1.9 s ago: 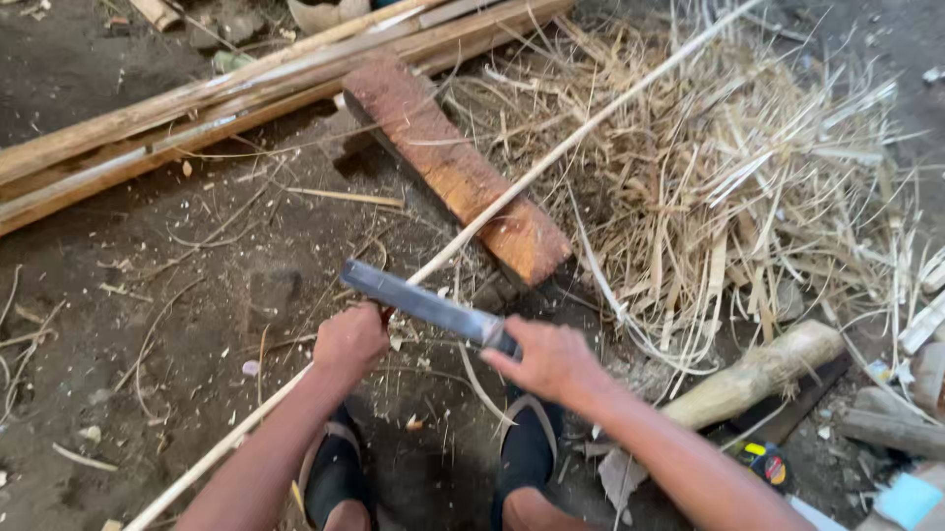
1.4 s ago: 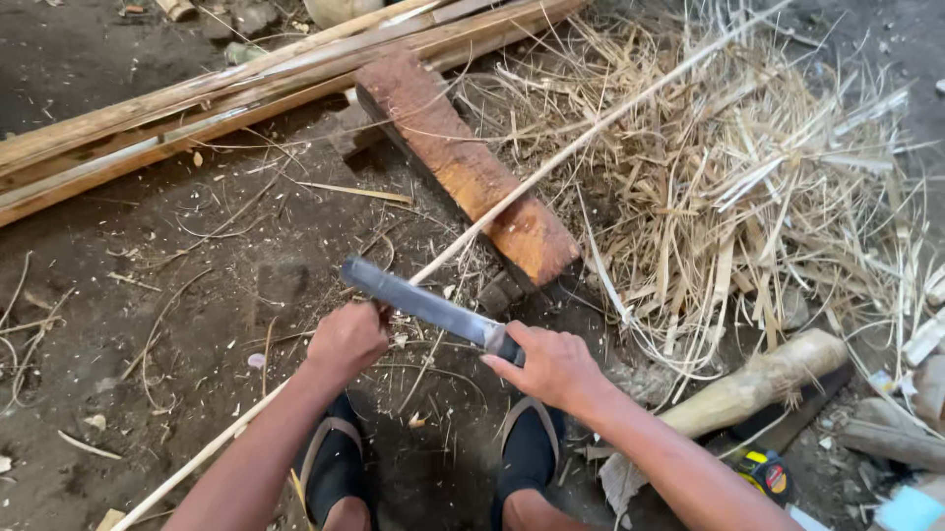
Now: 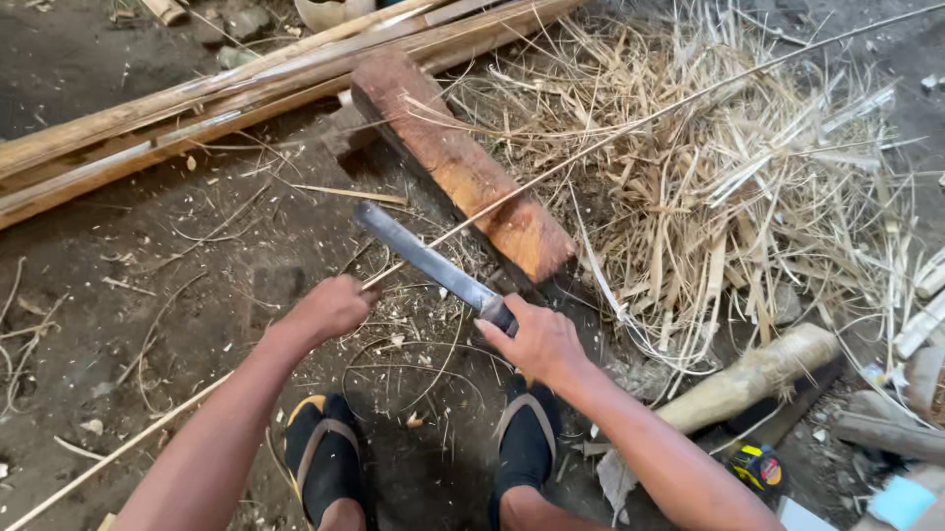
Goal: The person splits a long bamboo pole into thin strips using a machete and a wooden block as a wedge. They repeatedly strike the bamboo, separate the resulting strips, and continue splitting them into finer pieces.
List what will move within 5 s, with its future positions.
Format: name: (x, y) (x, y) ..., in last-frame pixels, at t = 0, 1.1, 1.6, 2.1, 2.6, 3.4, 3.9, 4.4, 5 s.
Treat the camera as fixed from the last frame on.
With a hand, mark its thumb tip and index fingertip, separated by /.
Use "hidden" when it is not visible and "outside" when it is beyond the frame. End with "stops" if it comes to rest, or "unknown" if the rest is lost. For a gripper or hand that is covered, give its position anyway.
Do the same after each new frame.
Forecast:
machete with dark handle: (437, 268) (589, 213) (503, 260) (611, 212) (618, 206) (473, 275) (534, 245) (535, 242) (492, 255)
long thin bamboo strip: (472, 220) (488, 223) (508, 227) (495, 230) (483, 224) (472, 225) (478, 229) (483, 241) (473, 230)
left hand: (377, 300)/(361, 311) (232, 354)/(215, 367) (453, 259)/(449, 257) (309, 316)/(296, 329) (256, 353)/(250, 354) (314, 326)/(298, 348) (258, 367)/(247, 378) (382, 287)/(369, 295) (301, 324)/(296, 331)
right hand: (478, 341)/(503, 328) (593, 265)/(616, 269) (544, 308)/(567, 307) (601, 265)/(619, 269) (614, 259)/(636, 271) (531, 318)/(553, 310) (583, 291)/(606, 284) (554, 312)/(579, 313) (554, 306)/(583, 307)

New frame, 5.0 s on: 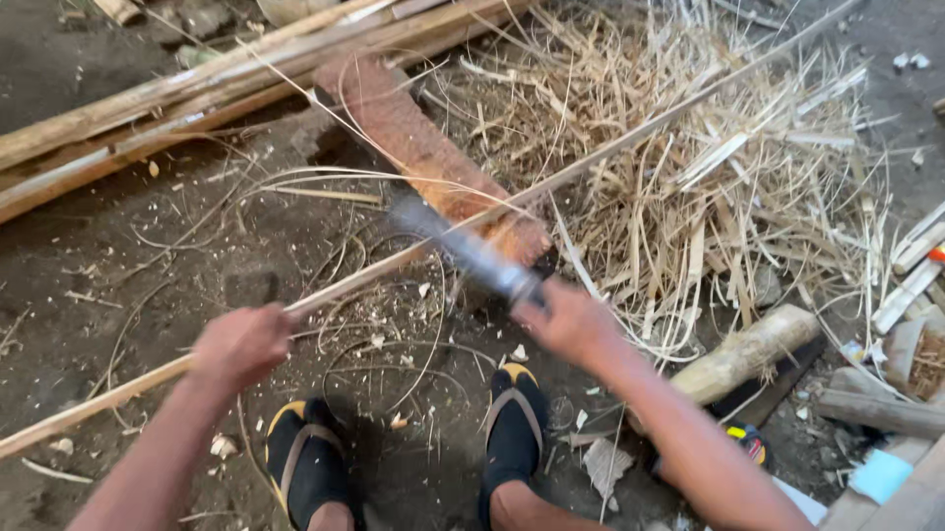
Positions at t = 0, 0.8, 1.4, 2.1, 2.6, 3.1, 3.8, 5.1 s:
machete with dark handle: (472, 255) (432, 302) (578, 196) (490, 250) (580, 205) (565, 202) (549, 217) (478, 253)
long thin bamboo strip: (453, 232) (447, 249) (443, 242) (465, 235) (453, 251) (439, 255) (440, 256) (457, 230)
left hand: (284, 332)/(280, 339) (352, 298)/(338, 306) (216, 367)/(210, 370) (411, 277)/(419, 275) (301, 341)/(284, 346) (289, 348)/(280, 361) (292, 352)/(287, 352) (345, 309)/(334, 324)
right hand: (535, 303)/(564, 302) (499, 331)/(528, 321) (590, 249)/(622, 261) (536, 296)/(566, 291) (581, 259)/(611, 266) (581, 258)/(608, 271) (556, 283)/(587, 294) (520, 313)/(555, 320)

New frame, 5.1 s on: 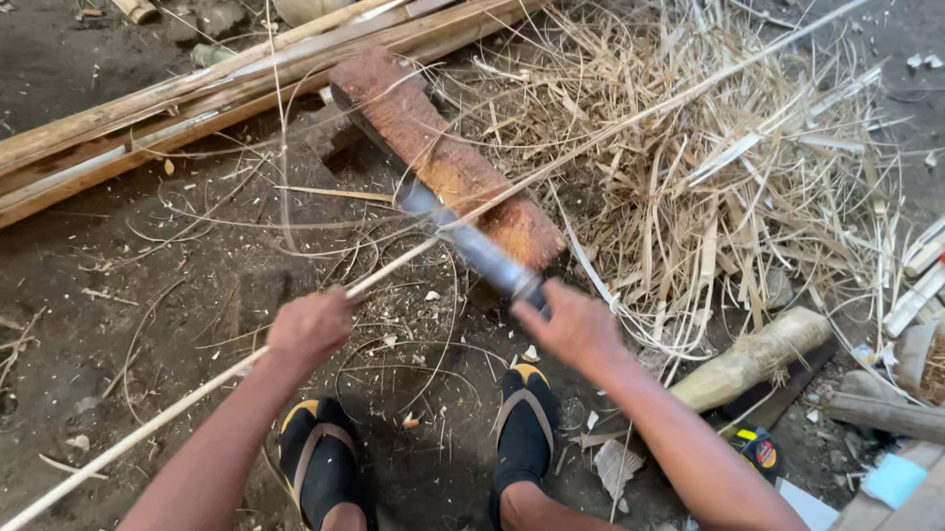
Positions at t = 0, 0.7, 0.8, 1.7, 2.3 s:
machete with dark handle: (475, 249) (490, 237) (422, 297) (562, 204) (488, 242)
left hand: (342, 303)/(331, 318) (323, 310)/(306, 326) (345, 300)/(333, 315) (263, 343)/(245, 362) (427, 258)/(424, 259)
right hand: (517, 310)/(551, 316) (522, 303)/(551, 307) (480, 336)/(513, 330) (570, 269)/(598, 273) (519, 304)/(548, 301)

